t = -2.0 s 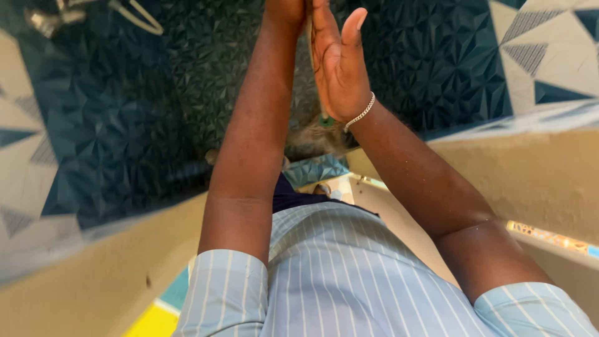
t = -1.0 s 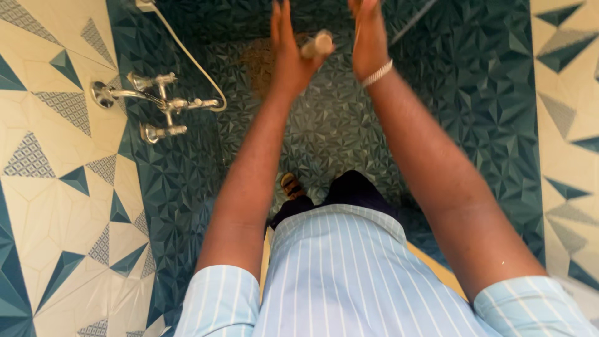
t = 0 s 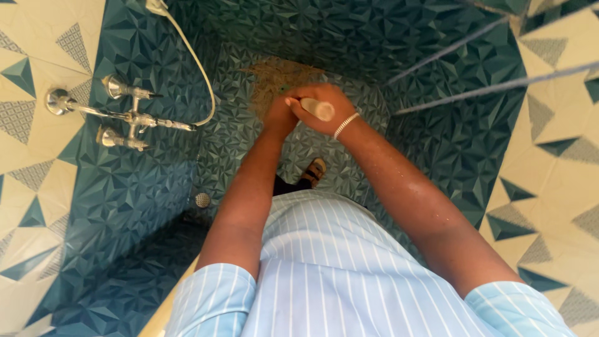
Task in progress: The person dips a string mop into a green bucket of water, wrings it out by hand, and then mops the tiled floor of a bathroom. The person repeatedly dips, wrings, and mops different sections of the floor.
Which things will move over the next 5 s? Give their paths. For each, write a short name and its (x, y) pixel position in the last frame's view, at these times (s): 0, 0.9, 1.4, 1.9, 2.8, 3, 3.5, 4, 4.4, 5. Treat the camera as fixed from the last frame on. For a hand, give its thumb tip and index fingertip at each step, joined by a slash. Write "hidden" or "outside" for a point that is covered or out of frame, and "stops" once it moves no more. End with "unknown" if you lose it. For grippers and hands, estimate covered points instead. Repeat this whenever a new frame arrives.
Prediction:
string mop with wooden handle: (296, 97) (253, 35) (186, 13) (238, 43) (351, 82) (356, 83) (274, 46) (245, 51) (295, 83) (400, 129)
left hand: (301, 101)/(304, 96) (253, 48)/(249, 40) (218, 28)/(209, 18) (256, 57)/(241, 41) (358, 98)/(356, 85) (355, 95)/(350, 93) (277, 66)/(277, 58) (253, 67)/(248, 57) (296, 96)/(297, 81) (400, 143)/(403, 134)
right hand: (288, 105)/(288, 102) (225, 18)/(225, 22) (217, 27)/outside (220, 36)/(238, 41) (363, 70)/(362, 76) (373, 66)/(368, 74) (278, 31)/(275, 37) (246, 41)/(244, 44) (305, 79)/(308, 85) (407, 136)/(414, 141)

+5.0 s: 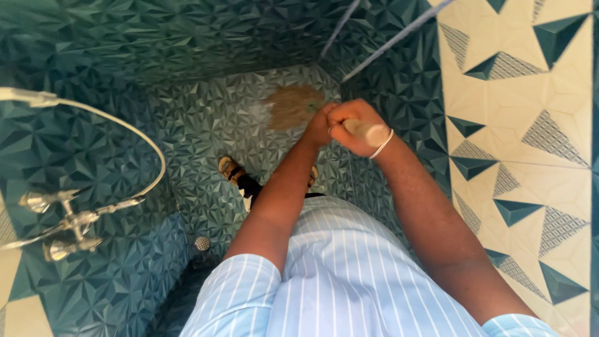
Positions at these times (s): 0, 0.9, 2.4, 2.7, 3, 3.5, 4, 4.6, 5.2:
string mop with wooden handle: (332, 117) (201, 107) (192, 108) (259, 95) (299, 91) (226, 92) (207, 123) (361, 127) (352, 123)
left hand: (345, 124)/(344, 113) (214, 117)/(211, 110) (225, 106)/(219, 108) (287, 98)/(279, 100) (316, 98)/(309, 98) (237, 101)/(237, 98) (216, 120)/(217, 118) (359, 127)/(354, 127) (346, 127)/(343, 120)
right hand: (331, 132)/(340, 133) (165, 124)/(176, 127) (171, 128)/(190, 131) (240, 110)/(259, 117) (278, 100)/(292, 105) (213, 82)/(223, 90) (201, 128)/(211, 138) (384, 135)/(385, 147) (368, 123)/(371, 135)

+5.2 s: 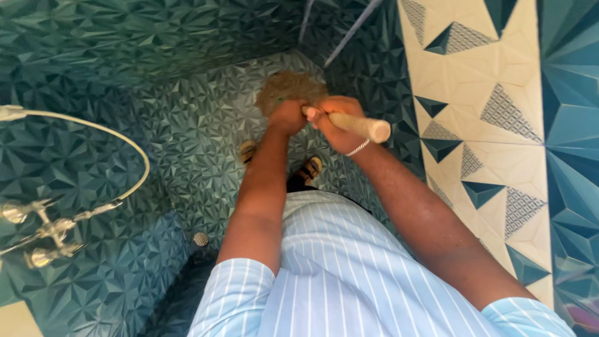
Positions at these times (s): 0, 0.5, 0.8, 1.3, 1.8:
string mop with wooden handle: (309, 111) (260, 104) (300, 81) (363, 128) (337, 105)
left hand: (311, 115)/(309, 108) (264, 103)/(262, 99) (309, 84)/(300, 88) (364, 138)/(352, 137) (339, 113)/(337, 110)
right hand: (309, 112)/(317, 123) (261, 108)/(270, 112) (304, 82)/(313, 89) (372, 134)/(372, 143) (341, 113)/(347, 124)

